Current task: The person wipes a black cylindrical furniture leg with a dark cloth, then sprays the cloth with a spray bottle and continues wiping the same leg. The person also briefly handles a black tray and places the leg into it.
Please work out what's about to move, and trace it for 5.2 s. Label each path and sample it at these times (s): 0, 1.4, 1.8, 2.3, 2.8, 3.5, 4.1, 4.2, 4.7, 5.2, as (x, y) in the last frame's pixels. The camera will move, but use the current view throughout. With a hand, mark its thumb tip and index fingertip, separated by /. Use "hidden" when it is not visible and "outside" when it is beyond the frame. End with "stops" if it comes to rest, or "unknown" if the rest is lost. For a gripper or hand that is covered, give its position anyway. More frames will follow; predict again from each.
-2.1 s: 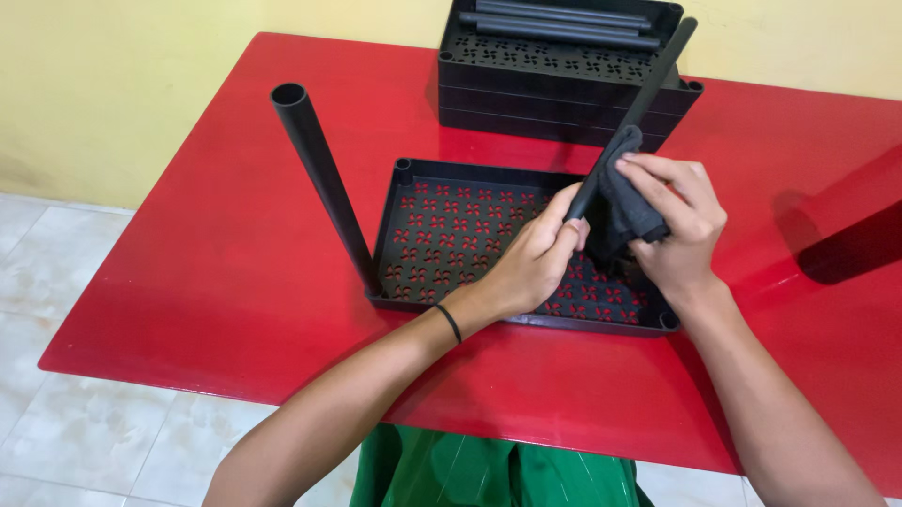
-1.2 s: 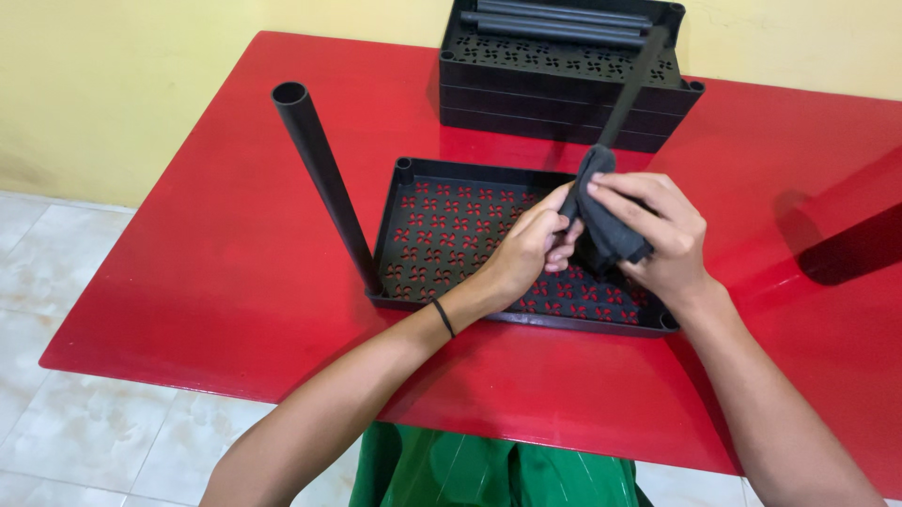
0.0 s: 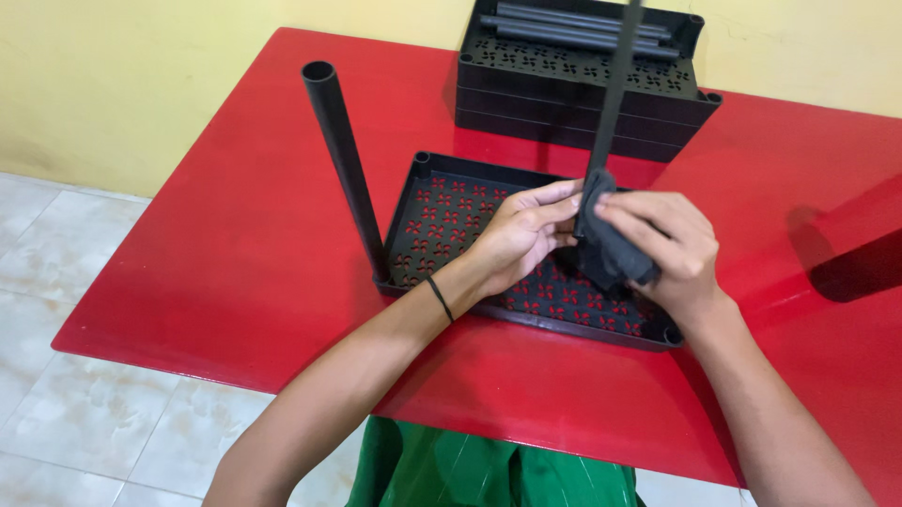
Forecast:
black plastic tube leg: (609, 115) (541, 135) (546, 133) (561, 133) (554, 120) (562, 138) (563, 135) (551, 132) (551, 114) (577, 120)
left hand: (575, 197)/(598, 182) (575, 200)/(581, 186) (570, 191)/(573, 187) (567, 191)/(576, 185) (565, 183)/(577, 175) (568, 197)/(581, 182) (566, 194)/(571, 172) (560, 187)/(566, 165) (563, 189)/(567, 160) (575, 201)/(584, 173)

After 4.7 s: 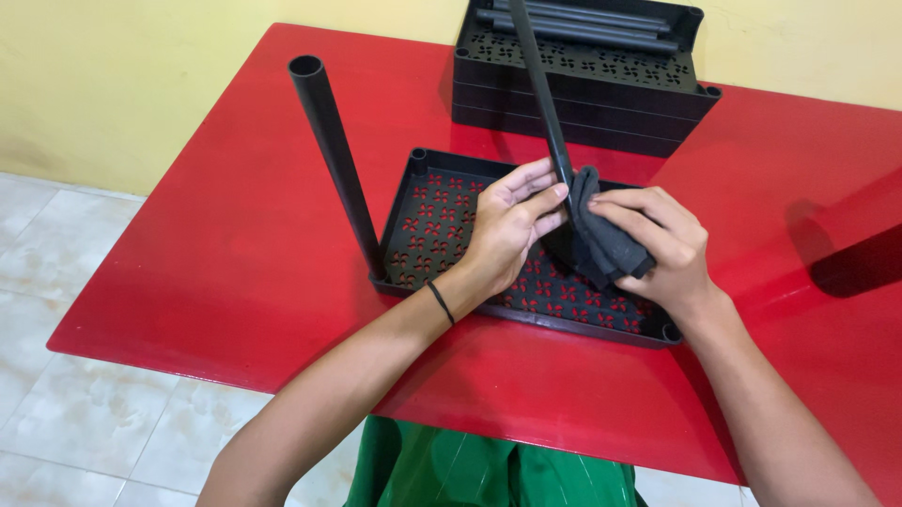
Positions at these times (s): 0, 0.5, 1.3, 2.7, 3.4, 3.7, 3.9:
black plastic tube leg: (548, 113) (574, 119) (579, 123) (640, 136) (605, 122) (606, 125) (590, 124)
dark grey cloth: (600, 232) (609, 231) (611, 226) (649, 201) (613, 225) stops
left hand: (560, 188)/(564, 159) (572, 200)/(582, 172) (576, 206)/(586, 173) (595, 255)/(611, 215) (587, 236)/(598, 194) (584, 234)/(596, 191) (584, 220)/(583, 173)
right hand: (602, 243)/(598, 204) (601, 239)/(602, 195) (603, 238)/(604, 198) (644, 192)/(656, 174) (600, 231)/(607, 198) stops

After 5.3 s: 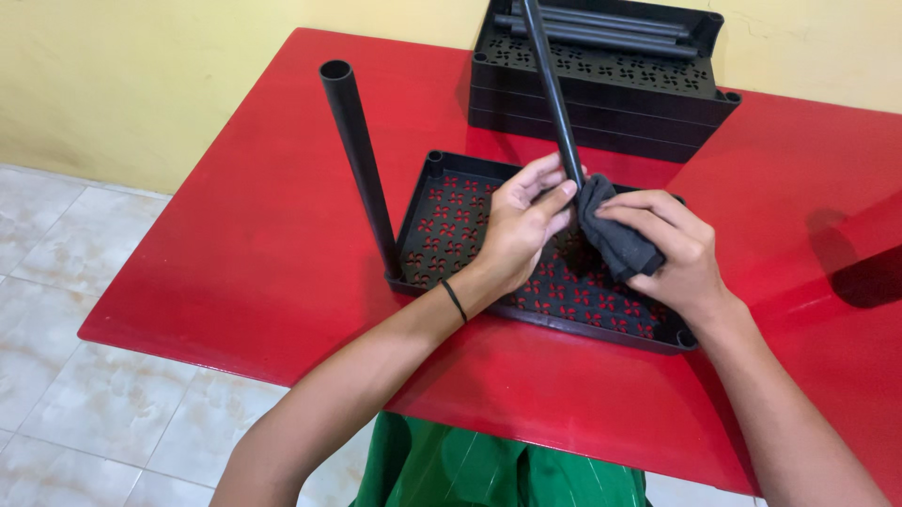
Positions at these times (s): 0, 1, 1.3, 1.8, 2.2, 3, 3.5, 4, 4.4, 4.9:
black plastic tube leg: (560, 115) (568, 115) (602, 118) (612, 128) (616, 130) (615, 127) (621, 133) (632, 128) (618, 130) (630, 134)
dark grey cloth: (615, 232) (622, 230) (627, 230) (632, 224) (632, 227) (619, 237) (634, 220) (643, 214) (635, 218) (637, 218)
left hand: (571, 184)/(575, 153) (578, 191)/(586, 174) (589, 201)/(596, 181) (592, 211)/(608, 192) (596, 228)/(609, 193) (604, 238)/(609, 191) (611, 248)/(613, 198) (606, 251)/(621, 202) (606, 250)/(612, 174) (604, 238)/(608, 181)
right hand: (615, 250)/(607, 211) (623, 247)/(618, 205) (620, 242)/(619, 203) (625, 231)/(626, 194) (621, 231)/(623, 196) (613, 248)/(612, 214) (625, 230)/(633, 194) (635, 218)/(645, 184) (618, 230)/(634, 193) (628, 220)/(636, 190)

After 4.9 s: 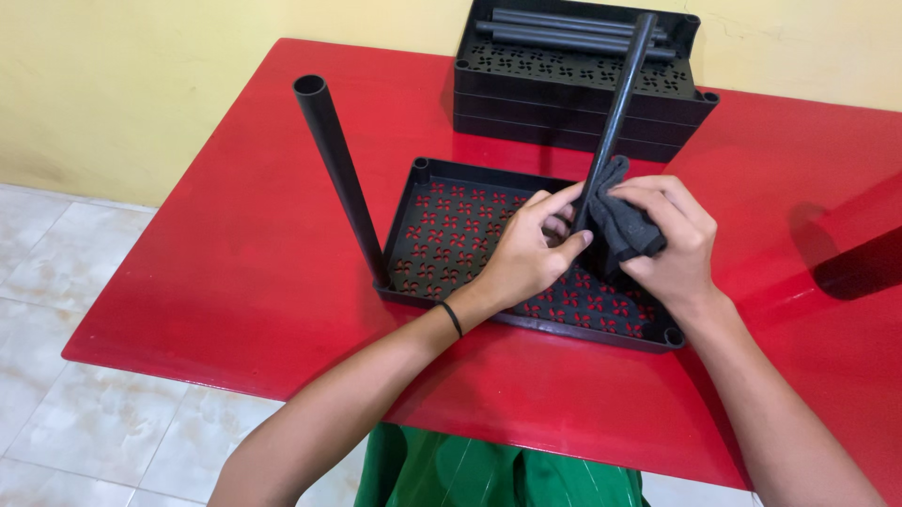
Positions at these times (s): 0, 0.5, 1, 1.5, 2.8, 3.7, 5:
black plastic tube leg: (610, 138) (580, 133) (538, 123) (534, 121) (563, 139) (521, 118) (653, 141)
dark grey cloth: (620, 220) (614, 229) (601, 232) (597, 237) (605, 231) (597, 236) (763, 199)
left hand: (589, 241)/(591, 184) (580, 222)/(578, 176) (558, 200)/(553, 163) (551, 188)/(555, 164) (567, 200)/(589, 184) (539, 175)/(555, 153) (609, 243)/(616, 201)
right hand: (611, 222)/(618, 192) (603, 232)/(607, 201) (609, 256)/(594, 212) (608, 264)/(589, 221) (605, 247)/(596, 204) (612, 262)/(594, 218) (788, 179)/(876, 144)

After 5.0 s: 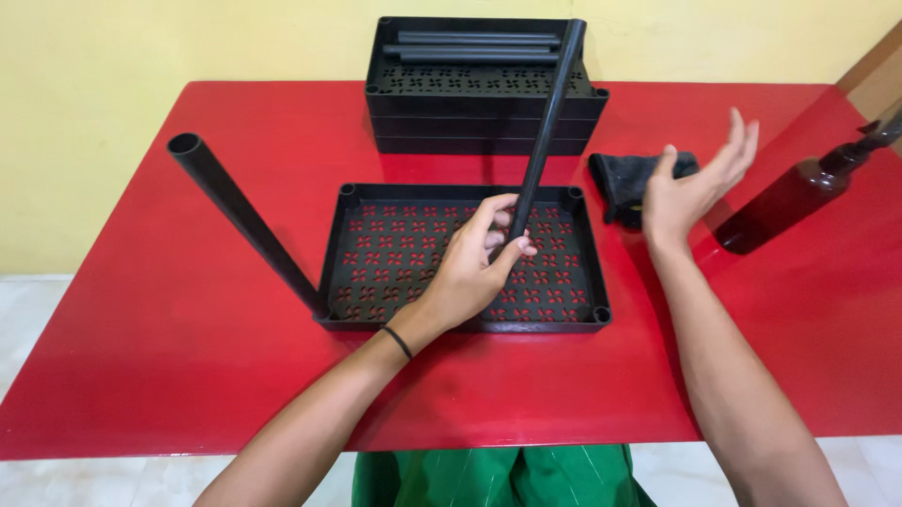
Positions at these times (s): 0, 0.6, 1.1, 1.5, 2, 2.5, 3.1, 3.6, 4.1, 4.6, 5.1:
black plastic tube leg: (544, 141) (635, 149) (709, 195) (685, 194) (667, 207) (667, 203) (660, 204) (663, 204) (667, 206) (670, 213) (663, 214)
left hand: (525, 241)/(524, 200) (549, 261)/(547, 208) (594, 305)/(594, 269) (601, 318)/(592, 288) (593, 311)/(575, 292) (600, 307)/(586, 282) (599, 299)/(583, 296) (602, 310)/(584, 292) stops
right hand: (673, 157)/(732, 117) (586, 189)/(575, 180) (673, 220)/(658, 218) (646, 222)/(642, 240) (625, 229)/(631, 253) (625, 223)/(618, 252) (600, 225)/(619, 266) (611, 229)/(623, 261) (621, 233)/(620, 249) (608, 234)/(626, 270) (622, 231)/(623, 261)

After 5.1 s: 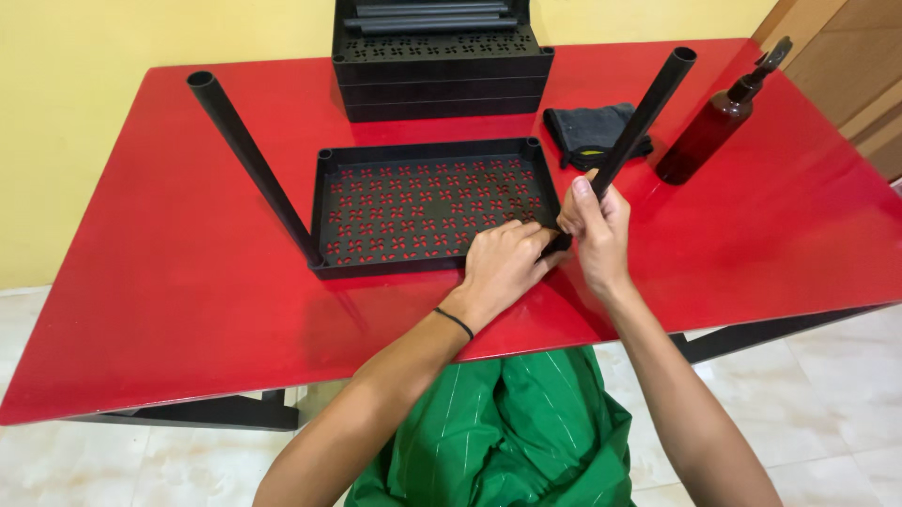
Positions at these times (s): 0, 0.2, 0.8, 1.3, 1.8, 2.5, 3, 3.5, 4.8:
right hand: (581, 176)/(583, 205) (575, 174)/(590, 211) (583, 175)/(574, 209) (569, 174)/(577, 217) (570, 182)/(566, 202) (572, 164)/(589, 209) (567, 170)/(587, 209) (562, 170)/(575, 200) (558, 172)/(562, 195)

